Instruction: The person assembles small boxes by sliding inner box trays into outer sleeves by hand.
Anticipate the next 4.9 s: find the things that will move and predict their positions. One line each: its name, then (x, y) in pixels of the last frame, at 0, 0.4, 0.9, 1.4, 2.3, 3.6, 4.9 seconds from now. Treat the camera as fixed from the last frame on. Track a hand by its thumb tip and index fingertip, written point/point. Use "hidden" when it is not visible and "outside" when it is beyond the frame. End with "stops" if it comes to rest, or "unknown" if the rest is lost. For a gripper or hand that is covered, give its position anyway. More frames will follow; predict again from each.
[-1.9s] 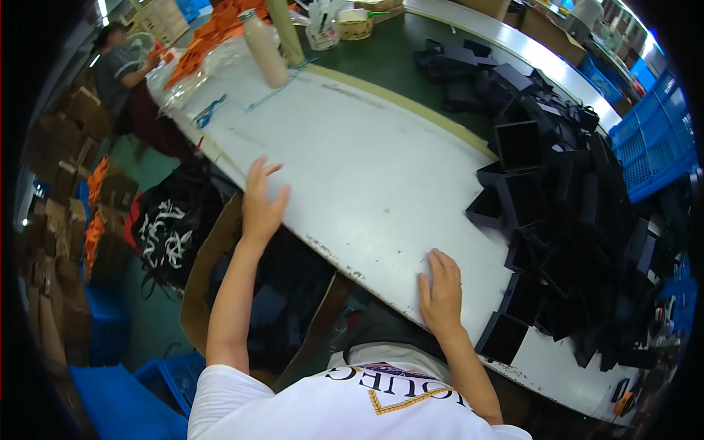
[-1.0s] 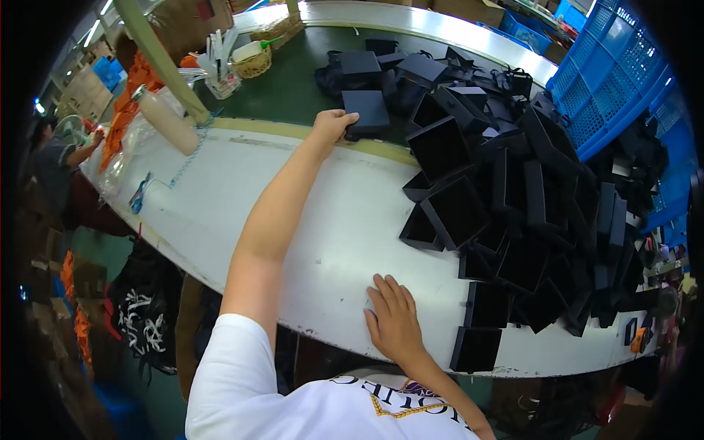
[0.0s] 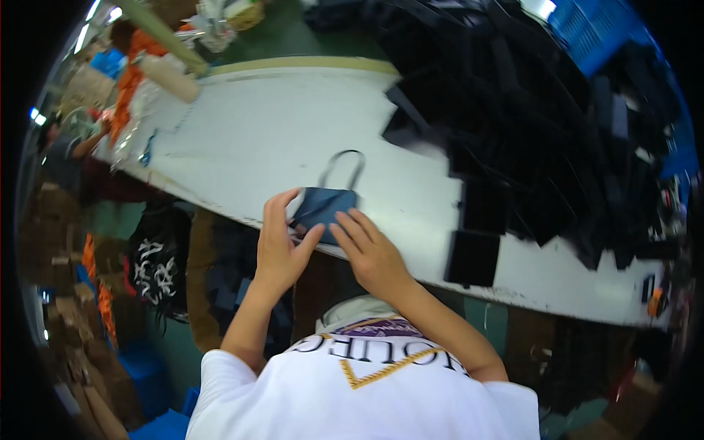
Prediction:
dark blue sleeve with ribbon handles: (326, 214) (348, 219) (336, 234) (304, 230) (272, 259) hidden hidden
black inner box tray: (473, 258) (473, 258) (399, 231) (350, 226) (324, 243) hidden hidden
dark blue sleeve with ribbon handles: hidden hidden hidden hidden hidden outside (388, 199)
left hand: (320, 230)/(301, 192) (342, 246)/(324, 205) (329, 264)/(321, 248) (315, 262)/(303, 246) (314, 277)/(292, 258) outside (392, 188)/(382, 211)
right hand: (352, 252)/(338, 226) (419, 276)/(463, 235) (402, 267)/(423, 204) (370, 254)/(348, 197) (301, 251)/(317, 186) (372, 230)/(380, 202) (428, 268)/(427, 257)

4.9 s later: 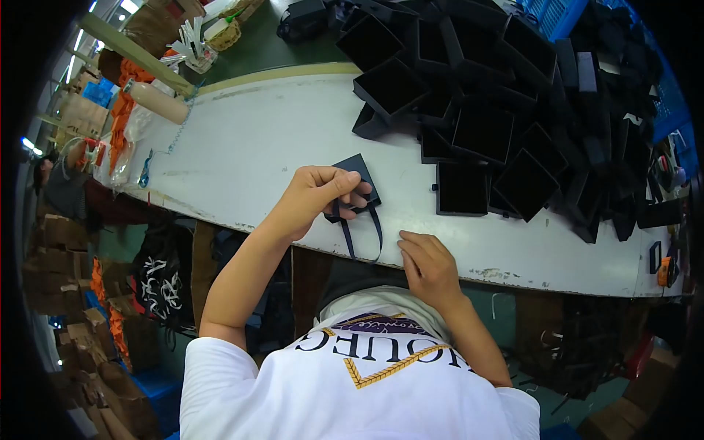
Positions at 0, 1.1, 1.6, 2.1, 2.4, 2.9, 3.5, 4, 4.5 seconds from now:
dark blue sleeve with ribbon handles: (352, 187) (342, 231) (339, 224) (335, 232) (345, 226) hidden hidden hidden hidden
black inner box tray: (462, 188) (446, 216) (413, 212) (380, 233) hidden hidden hidden hidden hidden
dark blue sleeve with ribbon handles: hidden (296, 5) (296, 5) (296, 5) (296, 5) (296, 5) (305, 10) (318, 196) (339, 215)
left hand: (356, 176)/(350, 200) (331, 232)/(332, 221) (340, 261)/(314, 242) (332, 261)/(313, 234) (357, 259)/(338, 223) (246, 240)/(204, 212) (305, 23)/(300, 29) (319, 194)/(320, 190) (344, 229)/(326, 183)
right hand: (408, 254)/(405, 243) (436, 239)/(454, 238) (403, 242)/(434, 179) (382, 260)/(362, 199) (324, 249)/(338, 181) (366, 216)/(362, 183) (370, 206)/(369, 185) (360, 240)/(347, 223) (367, 251)/(361, 235)

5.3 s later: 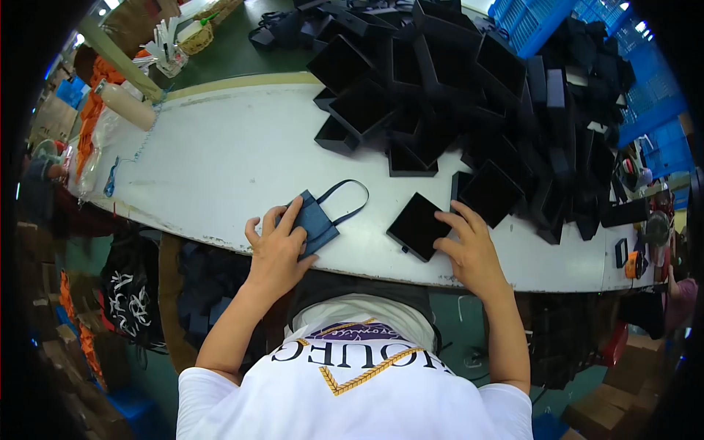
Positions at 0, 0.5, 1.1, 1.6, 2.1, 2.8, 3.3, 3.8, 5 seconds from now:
dark blue sleeve with ribbon handles: (310, 223) (301, 224) (278, 239) (277, 268) (199, 286) hidden hidden hidden hidden
black inner box tray: (419, 227) (411, 223) (342, 213) (351, 251) hidden hidden hidden hidden hidden
dark blue sleeve with ribbon handles: hidden hidden hidden hidden hidden hidden (323, 31) (283, 47) (255, 205)
black inner box tray: (339, 64) (339, 64) (339, 64) (339, 64) (339, 64) (339, 64) (313, 79) (300, 87) (237, 157)
left hand: (308, 262)/(295, 254) (304, 259)/(285, 247) (298, 267)/(279, 253) (303, 286)/(286, 244) (245, 287)/(201, 266) (267, 85)/(262, 68) (310, 30)/(292, 37) (276, 65)/(265, 55) (262, 166)/(255, 166)
right hand: (453, 246)/(441, 243) (392, 243)/(429, 198) (346, 246)/(323, 183) (354, 281)/(320, 219) (265, 247)/(272, 187) (335, 160)/(327, 129) (324, 206)/(311, 187) (330, 197)/(323, 182) (283, 257)/(272, 239)

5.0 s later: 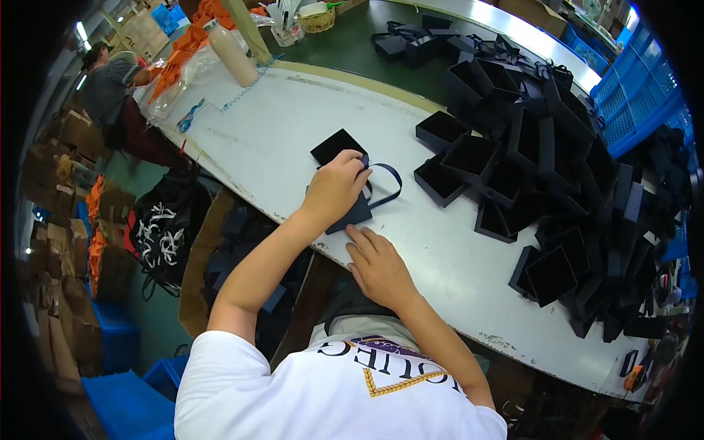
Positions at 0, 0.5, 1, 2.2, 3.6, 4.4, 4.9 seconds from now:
dark blue sleeve with ribbon handles: (348, 209) (355, 227) (350, 232) (349, 234) (329, 231) (342, 260) (232, 283)
black inner box tray: (471, 157) (471, 157) (461, 170) (448, 263) (375, 206) hidden hidden
left hand: (368, 175)/(361, 172) (371, 188)/(371, 179) (375, 210)/(377, 197) (370, 207)/(372, 200) (322, 264)/(300, 257) (361, 284)/(340, 259) (248, 287)/(217, 279)
right hand: (353, 267)/(351, 246) (423, 234)/(420, 216) (461, 211)/(455, 195) (440, 289)/(465, 242) (370, 236)/(369, 178) (321, 278)/(341, 212) (347, 237)/(343, 194)

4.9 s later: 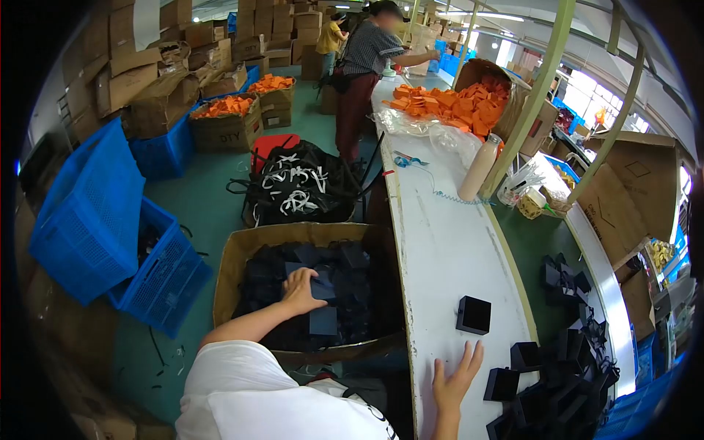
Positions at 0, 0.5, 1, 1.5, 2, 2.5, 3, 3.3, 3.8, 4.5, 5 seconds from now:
black inner box tray: (474, 315) (473, 314) (468, 391) (462, 407) (462, 419) stops
dark blue sleeve with ribbon handles: (562, 296) (562, 296) (562, 296) (562, 296) (562, 296) (558, 294) (544, 305) (458, 344) (440, 355) (446, 362) (449, 361)
left hand: (325, 305)/(316, 274) (369, 322)/(376, 290) (446, 366)/(466, 354) (439, 404)/(478, 390) (454, 405)/(481, 401) (552, 304)/(554, 286) (555, 297)/(553, 293) (481, 337)/(482, 333) (465, 359)/(466, 347) (470, 364)/(468, 364) (423, 364)/(429, 355)
right hand: (439, 364)/(469, 343) (450, 327)/(468, 307) (446, 396)/(464, 388) (454, 429)/(449, 424) (441, 426)/(481, 422) (446, 423)/(482, 424) (450, 423)/(484, 425) (445, 426)/(486, 426) stops

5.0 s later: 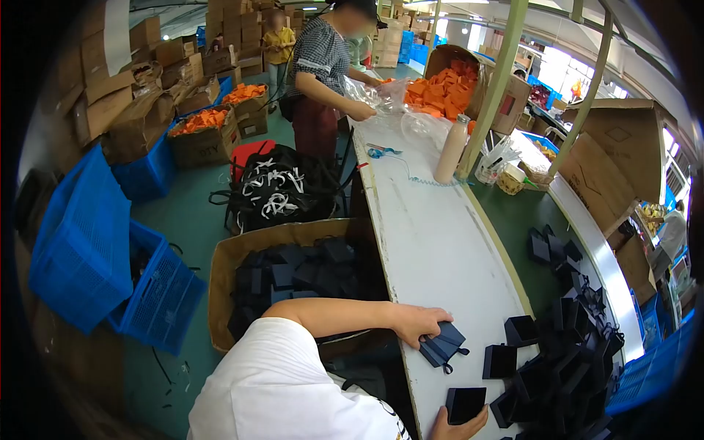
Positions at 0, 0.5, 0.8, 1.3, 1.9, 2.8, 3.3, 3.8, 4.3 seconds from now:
black inner box tray: (465, 405) (466, 382) (474, 375) (475, 375) (452, 382) hidden hidden hidden hidden
dark blue sleeve with ribbon handles: (441, 343) (436, 361) (436, 360) (435, 360) (435, 362) (428, 377) (437, 367) (413, 375) (411, 370)
left hand: (413, 348)/(419, 339) (406, 366)/(410, 355) (407, 366)/(411, 356) (407, 366)/(409, 356) (404, 367)/(406, 355) (410, 392)/(426, 371) (419, 380)/(432, 360) (398, 401)/(406, 376) (400, 402)/(409, 373)
right hand: (443, 408)/(486, 405) (440, 388)/(489, 382) (451, 386)/(498, 373) (455, 386)/(499, 371) (433, 395)/(472, 370) (413, 386)/(457, 358) (434, 361)/(460, 346) (398, 399)/(425, 360) (398, 398)/(430, 365)

